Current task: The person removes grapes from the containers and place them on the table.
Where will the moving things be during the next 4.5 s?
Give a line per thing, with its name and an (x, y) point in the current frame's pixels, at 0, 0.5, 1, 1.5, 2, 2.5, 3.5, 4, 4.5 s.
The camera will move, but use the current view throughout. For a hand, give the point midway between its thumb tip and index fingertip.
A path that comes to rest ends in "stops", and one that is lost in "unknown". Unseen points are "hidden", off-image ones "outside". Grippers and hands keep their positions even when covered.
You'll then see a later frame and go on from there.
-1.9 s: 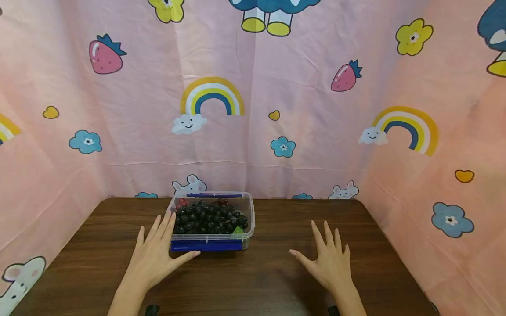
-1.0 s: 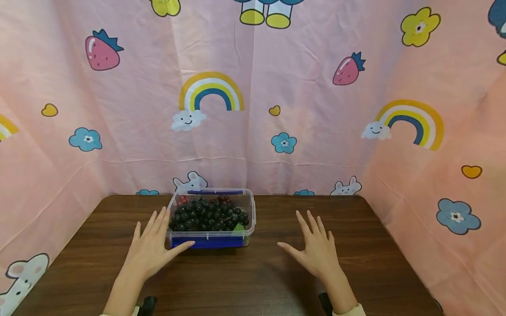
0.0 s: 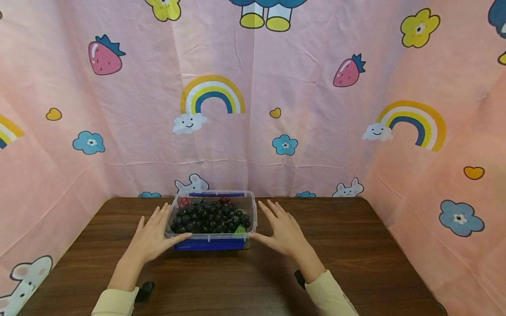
large bunch of black grapes with green leaf: (216, 219) (216, 219) (216, 219) (216, 219) (211, 220) (212, 219) (215, 212) (220, 206) (224, 191)
right hand: (247, 217) (223, 213) (201, 213) (192, 215) (190, 216) (190, 216) (203, 197) (207, 187) (212, 172)

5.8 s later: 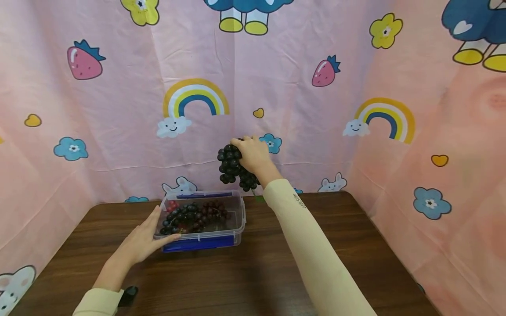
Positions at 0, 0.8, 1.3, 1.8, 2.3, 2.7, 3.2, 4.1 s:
large bunch of black grapes with green leaf: (237, 167) (267, 165) (286, 166) (302, 169) (316, 171) (328, 175) (338, 177) (336, 189)
right hand: (226, 151) (257, 149) (276, 149) (292, 151) (308, 152) (320, 156) (330, 158) (327, 171)

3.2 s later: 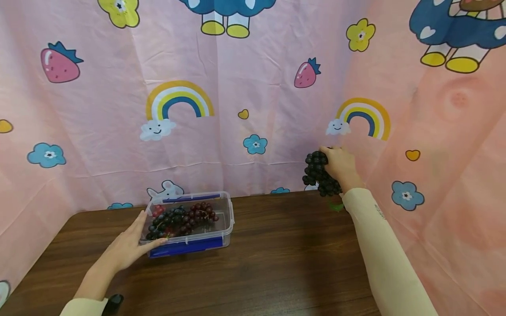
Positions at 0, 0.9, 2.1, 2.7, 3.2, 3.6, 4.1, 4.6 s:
large bunch of black grapes with green leaf: (322, 175) (320, 186) (314, 206) (315, 210) (316, 212) (317, 214) (316, 212) (312, 211)
right hand: (314, 157) (311, 169) (303, 191) (300, 198) (297, 204) (297, 204) (298, 199) (299, 196)

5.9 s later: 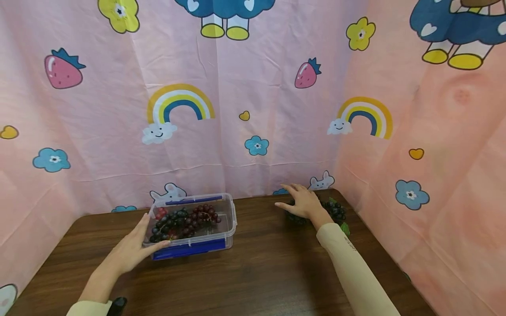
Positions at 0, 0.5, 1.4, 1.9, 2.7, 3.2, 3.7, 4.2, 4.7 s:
right hand: (271, 194) (248, 193) (199, 201) (185, 208) (181, 218) (180, 223) (182, 225) (184, 222) (185, 218)

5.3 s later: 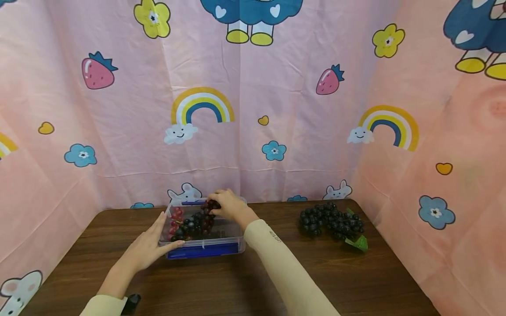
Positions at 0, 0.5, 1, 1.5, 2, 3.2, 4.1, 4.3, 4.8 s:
small bunch of dark red grapes: (210, 212) (208, 201) (205, 193) (204, 186) (212, 182) (249, 175) (269, 176) (267, 179) (263, 186)
right hand: (200, 207) (198, 195) (196, 184) (195, 177) (203, 173) (240, 165) (261, 167) (260, 171) (256, 180)

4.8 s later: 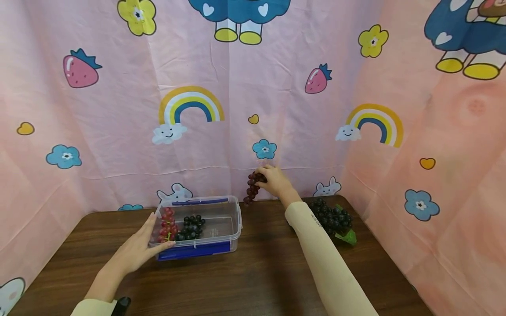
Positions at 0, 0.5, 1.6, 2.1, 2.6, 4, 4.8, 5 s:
small bunch of dark red grapes: (254, 185) (255, 192) (257, 207) (258, 212) stops
right hand: (247, 179) (249, 187) (252, 204) (255, 212) (254, 216) (256, 217) (252, 224) (248, 228)

